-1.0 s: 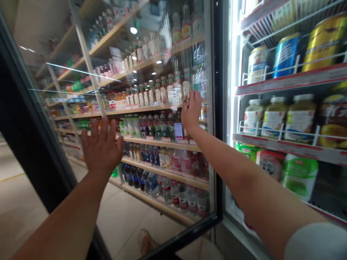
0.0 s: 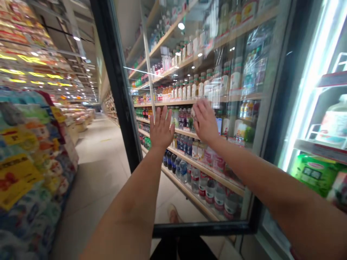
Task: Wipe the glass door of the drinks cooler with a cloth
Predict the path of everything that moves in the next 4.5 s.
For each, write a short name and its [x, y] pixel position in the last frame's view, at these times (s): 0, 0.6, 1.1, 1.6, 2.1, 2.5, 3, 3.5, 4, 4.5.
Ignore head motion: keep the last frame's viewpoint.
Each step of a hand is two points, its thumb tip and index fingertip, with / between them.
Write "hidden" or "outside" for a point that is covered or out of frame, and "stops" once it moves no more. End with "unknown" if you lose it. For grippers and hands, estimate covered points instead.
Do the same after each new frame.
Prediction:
small white cloth: [197, 111] [193, 131] [184, 126] [182, 120] [186, 121] [178, 151] [178, 153] [196, 125] [199, 140] [156, 175]
black-framed glass cooler door: [191, 108] [193, 108] [196, 113] [193, 114] [194, 115] [190, 113] [186, 116] [198, 112] [201, 106] [196, 108]
left hand: [173, 125]/[171, 110] [173, 125]/[171, 111] [173, 126]/[170, 113] [172, 127]/[170, 114] [171, 139]/[170, 126] [167, 158]/[162, 147] [168, 158]/[162, 147] [167, 159]/[161, 148] [162, 103]/[159, 89] [166, 104]/[163, 89]
right hand: [196, 121]/[191, 106] [195, 139]/[184, 130] [186, 137]/[176, 128] [182, 130]/[173, 119] [187, 133]/[178, 122] [182, 160]/[170, 154] [180, 160]/[171, 151] [197, 136]/[190, 124] [204, 148]/[193, 141] [156, 183]/[150, 179]

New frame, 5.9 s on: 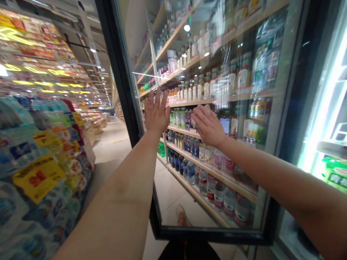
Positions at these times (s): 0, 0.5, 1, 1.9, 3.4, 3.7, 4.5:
small white cloth: [197, 117] [184, 99] [197, 83] [212, 83] [205, 102] [213, 119] [259, 119]
right hand: [199, 125]/[189, 113] [188, 106]/[178, 97] [195, 96]/[192, 77] [207, 91]/[205, 75] [207, 113]/[197, 103] [219, 125]/[207, 121] [255, 124]/[263, 108]

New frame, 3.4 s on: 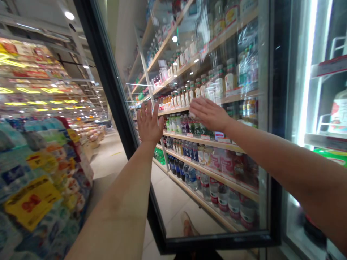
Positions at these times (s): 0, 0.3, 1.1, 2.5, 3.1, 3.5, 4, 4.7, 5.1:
small white cloth: [195, 108] [204, 123] [248, 120] [207, 103] [180, 127] [183, 108] [174, 129] [185, 130] [199, 133]
right hand: [198, 118]/[187, 110] [211, 129]/[198, 126] [244, 124]/[249, 109] [207, 111]/[199, 99] [186, 135]/[174, 128] [181, 118]/[175, 104] [178, 137]/[167, 129] [186, 137]/[177, 127] [201, 139]/[193, 128]

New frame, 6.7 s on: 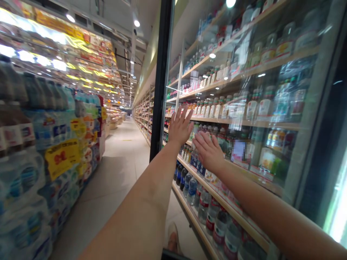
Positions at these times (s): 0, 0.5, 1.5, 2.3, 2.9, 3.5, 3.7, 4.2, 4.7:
small white cloth: [199, 142] [212, 140] [206, 142] [210, 136] [226, 138] [233, 145] [251, 137] [266, 153] [240, 149]
right hand: [198, 152]/[192, 142] [211, 148]/[205, 137] [208, 150]/[200, 142] [212, 144]/[204, 134] [225, 145]/[220, 133] [234, 152]/[227, 142] [247, 145]/[247, 131] [261, 158]/[263, 142] [240, 152]/[235, 141]

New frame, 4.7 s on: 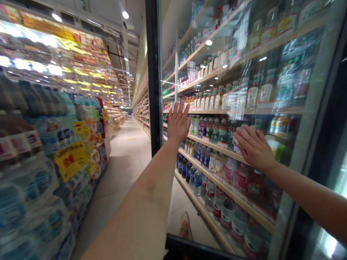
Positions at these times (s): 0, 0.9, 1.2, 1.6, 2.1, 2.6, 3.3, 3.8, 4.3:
small white cloth: [240, 139] [202, 128] [207, 127] [203, 122] [198, 126] [199, 128] [200, 125] [214, 121] [198, 113]
black-framed glass cooler door: [223, 116] [227, 115] [226, 114] [229, 117] [231, 118] [230, 118] [229, 118] [228, 117] [227, 118]
left hand: [190, 118]/[189, 105] [200, 130]/[200, 113] [211, 144]/[217, 131] [202, 134]/[207, 119] [202, 137]/[206, 124] [197, 137]/[203, 124] [197, 136]/[210, 125] [213, 132]/[223, 122] [195, 126]/[206, 113]
right hand: [240, 142]/[234, 131] [205, 137]/[206, 119] [215, 137]/[217, 120] [223, 139]/[225, 123] stops

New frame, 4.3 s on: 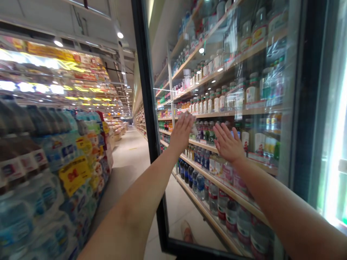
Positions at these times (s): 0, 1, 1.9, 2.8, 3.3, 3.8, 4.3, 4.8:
small white cloth: [188, 120] [165, 128] [190, 120] [195, 113] [185, 132] [189, 144] [189, 153] [185, 150]
left hand: [186, 132]/[195, 119] [167, 136]/[169, 122] [189, 130]/[197, 118] [195, 122]/[203, 110] [183, 140]/[192, 132] [187, 152]/[196, 146] [187, 158]/[196, 152] [184, 156]/[192, 148]

